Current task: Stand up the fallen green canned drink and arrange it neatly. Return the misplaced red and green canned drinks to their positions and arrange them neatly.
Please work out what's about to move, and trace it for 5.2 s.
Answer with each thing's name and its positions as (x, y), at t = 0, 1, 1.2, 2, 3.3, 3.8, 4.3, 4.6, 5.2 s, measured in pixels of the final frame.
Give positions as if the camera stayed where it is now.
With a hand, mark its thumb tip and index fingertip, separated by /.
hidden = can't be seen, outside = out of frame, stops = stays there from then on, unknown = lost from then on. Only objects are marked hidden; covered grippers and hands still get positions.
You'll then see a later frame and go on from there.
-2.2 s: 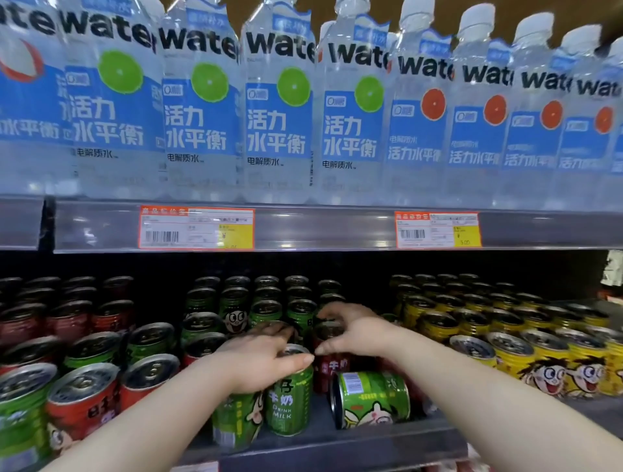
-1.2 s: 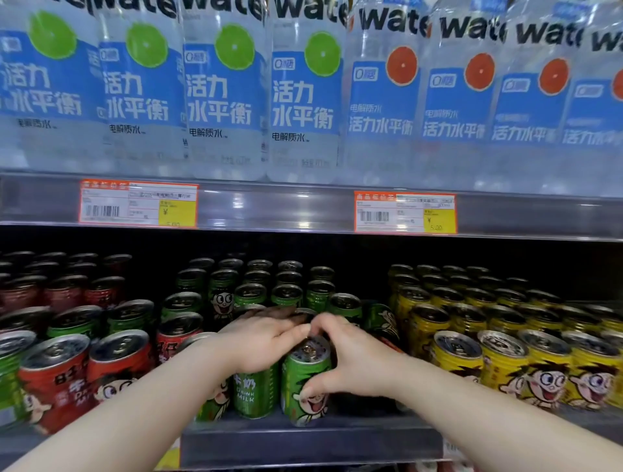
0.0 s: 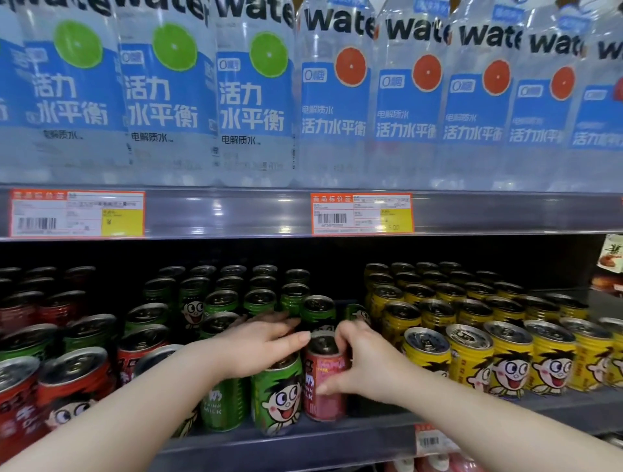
pinkish-red milk can: (326, 378) (326, 376) (326, 376) (326, 376) (329, 372) (264, 307) (50, 377) outside outside
green milk can: (357, 315) (359, 341) (363, 341) (369, 359) (319, 347) (319, 347) hidden hidden hidden
red milk can with cartoon face: (76, 389) (76, 389) (76, 389) (76, 389) (85, 399) (80, 385) outside outside outside
left hand: (310, 337)/(303, 319) (323, 349)/(315, 319) (323, 349)/(315, 319) (325, 348)/(315, 320) (122, 401)/(105, 319) (106, 376)/(90, 311) outside outside outside
right hand: (310, 389)/(336, 352) (337, 340)/(338, 312) (342, 358)/(339, 306) (352, 341)/(363, 322) (306, 394)/(316, 327) (237, 326)/(258, 257) (18, 407)/(27, 310) outside outside

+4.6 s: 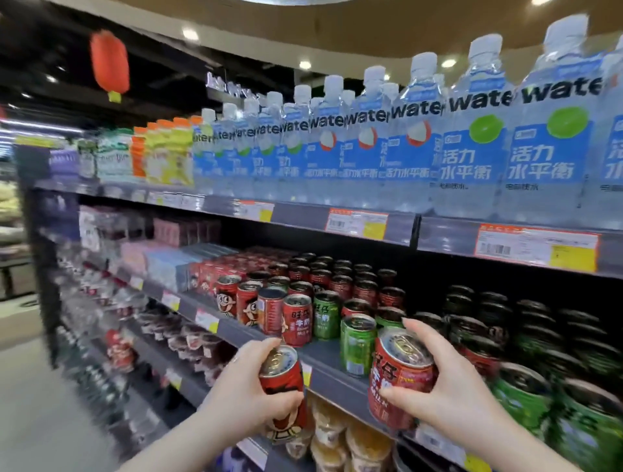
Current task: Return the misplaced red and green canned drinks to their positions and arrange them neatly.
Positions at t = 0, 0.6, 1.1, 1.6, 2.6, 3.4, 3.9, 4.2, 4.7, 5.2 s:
pinkish-red milk can: (401, 378) (311, 318) (318, 335) stops
red milk can with cartoon face: (282, 392) (227, 312) (249, 293) (273, 270) (339, 301) (305, 294) hidden hidden hidden hidden
green milk can: (327, 314) (327, 314) (327, 314) (327, 302) (349, 276) (317, 273) (301, 271) (300, 267) (327, 274) (412, 316)
green milk can: (277, 284) (277, 284) (277, 284) (277, 284) (277, 284) (279, 283) (278, 283) (271, 270) (287, 271) (345, 304)
left hand: (303, 386)/(282, 327) (238, 314)/(236, 274) (258, 292)/(261, 255) (282, 267)/(279, 235) (336, 312)/(343, 284) (281, 289)/(281, 273) (283, 290)/(285, 278) (280, 274)/(280, 262) (301, 266)/(301, 248) (368, 301)/(360, 278)
right hand: (377, 390)/(392, 312) (287, 321)/(318, 280) (300, 310)/(321, 294) (322, 308)/(325, 288) (346, 269)/(348, 258) (309, 264)/(323, 243) (290, 271)/(308, 243) (288, 270)/(313, 236) (310, 278)/(339, 242) (388, 318)/(429, 271)

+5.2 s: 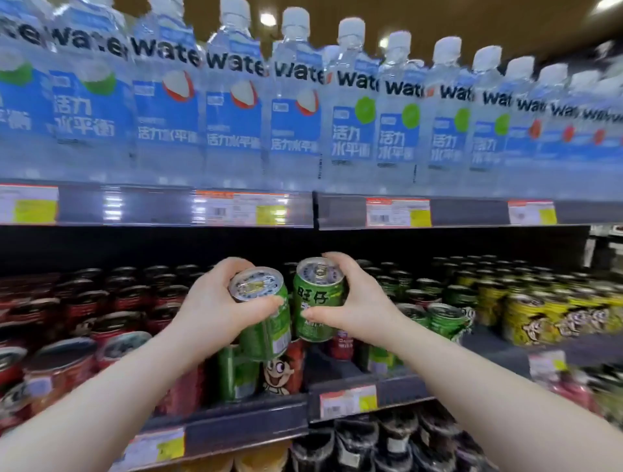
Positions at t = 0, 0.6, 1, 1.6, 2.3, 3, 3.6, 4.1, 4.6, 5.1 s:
green milk can: (318, 299) (511, 297) (485, 321) (488, 316) (488, 316) (488, 316) (488, 316) (488, 316) (488, 316) hidden
green milk can: (262, 313) (445, 324) (425, 326) (421, 294) (427, 269) (422, 297) hidden hidden hidden hidden
red milk can with cartoon face: (421, 300) (421, 300) (421, 300) (418, 298) (454, 272) (465, 274) (411, 278) (400, 285) (400, 287) (400, 280)
red milk can: (342, 345) (342, 345) (342, 345) (342, 345) (342, 345) (342, 345) (344, 329) (338, 326) (338, 328) (348, 300)
left hand: (279, 300)/(265, 275) (458, 313)/(436, 293) (433, 315)/(418, 297) (434, 284)/(415, 265) (434, 260)/(421, 248) (436, 299)/(407, 287) (360, 311)/(340, 300) (352, 340)/(330, 300) (354, 338)/(317, 308) (366, 306)/(327, 275)
right hand: (301, 310)/(320, 249) (486, 303)/(495, 264) (463, 332)/(465, 293) (415, 302)/(414, 281) (447, 263)/(439, 245) (459, 268)/(448, 240) (405, 272)/(394, 242) (390, 297)/(395, 243) (389, 293)/(398, 255) (391, 292)/(391, 244)

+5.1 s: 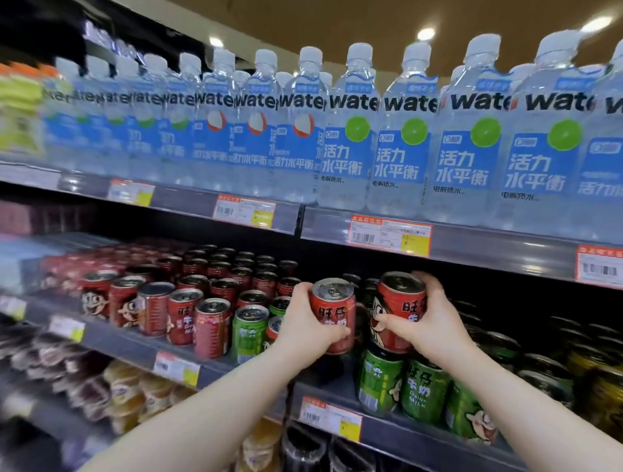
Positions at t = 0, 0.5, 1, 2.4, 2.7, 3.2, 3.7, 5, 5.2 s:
red milk can with cartoon face: (398, 311) (272, 316) (150, 266) hidden hidden hidden hidden hidden hidden
red milk can: (333, 314) (176, 333) (58, 286) (107, 260) (116, 266) (157, 296) (145, 309) (152, 302) (152, 302)
red milk can: (156, 308) (156, 308) (156, 308) (142, 308) (144, 266) (168, 276) (154, 263) (255, 286) (261, 291)
left hand: (349, 326)/(321, 285) (196, 347)/(166, 304) (65, 297)/(46, 262) (108, 270)/(97, 238) (115, 277)/(109, 234) (156, 302)/(159, 260) (159, 293)/(167, 255) (254, 324)/(253, 298) (263, 336)/(254, 302)
right hand: (376, 319)/(405, 271) (244, 327)/(275, 274) (124, 270)/(164, 238) (132, 315)/(149, 277) (137, 272)/(156, 231) (160, 283)/(184, 238) (151, 262)/(186, 232) (253, 288)/(284, 256) (259, 293)/(288, 260)

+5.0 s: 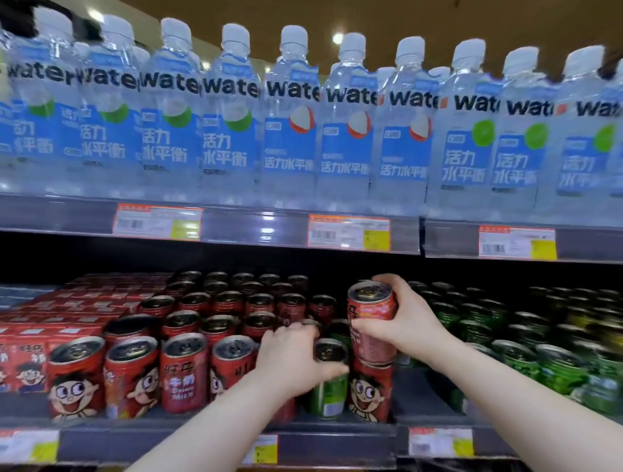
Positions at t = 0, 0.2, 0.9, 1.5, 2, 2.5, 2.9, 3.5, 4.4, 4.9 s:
red milk can: (372, 321) (377, 326) (334, 341) (323, 379) (330, 379) stops
green milk can: (329, 380) (333, 380) (282, 306) (291, 307) (403, 314) (431, 347) (430, 363) stops
green milk can: hidden hidden hidden hidden hidden hidden hidden (387, 340) (387, 340) (362, 320)
left hand: (347, 362)/(317, 331) (358, 373)/(318, 334) (292, 294)/(262, 263) (299, 294)/(270, 256) (422, 312)/(394, 269) (414, 359)/(386, 318) (403, 379)/(375, 327) (399, 381)/(371, 327) (331, 384)/(310, 324) (329, 383)/(308, 324)
right hand: (351, 321)/(367, 277) (357, 326)/(370, 281) (312, 348)/(320, 294) (315, 392)/(313, 333) (397, 338)/(394, 269) (421, 362)/(410, 307) (427, 373)/(420, 318) (405, 330)/(396, 313) (355, 324)/(345, 299) (345, 317)/(341, 298)

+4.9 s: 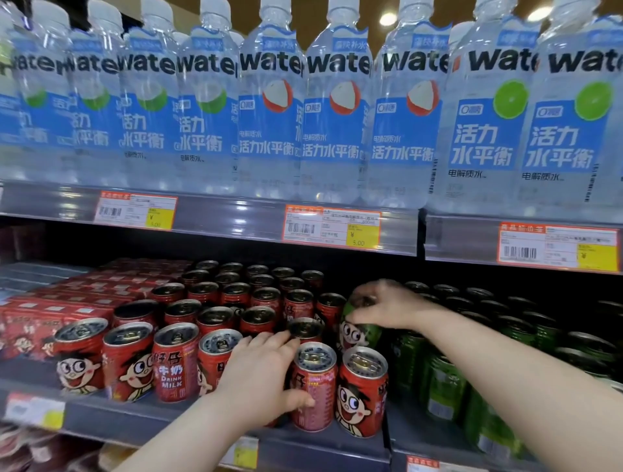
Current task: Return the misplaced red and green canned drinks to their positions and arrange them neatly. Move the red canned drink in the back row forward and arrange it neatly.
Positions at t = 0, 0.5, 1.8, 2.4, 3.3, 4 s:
green milk can: (359, 326) (409, 383) hidden hidden hidden hidden
red milk can: (136, 312) (136, 312) (136, 312) (136, 312) (136, 292) (128, 285)
left hand: (316, 392)/(303, 324) (335, 395)/(320, 328) (246, 357)/(238, 341) (118, 315)/(114, 295) (120, 307)/(115, 279) (133, 289)/(130, 257)
right hand: (342, 321)/(345, 299) (396, 374)/(380, 327) (302, 390)/(279, 357) (139, 315)/(150, 302) (135, 279)/(148, 270) (162, 285)/(172, 274)

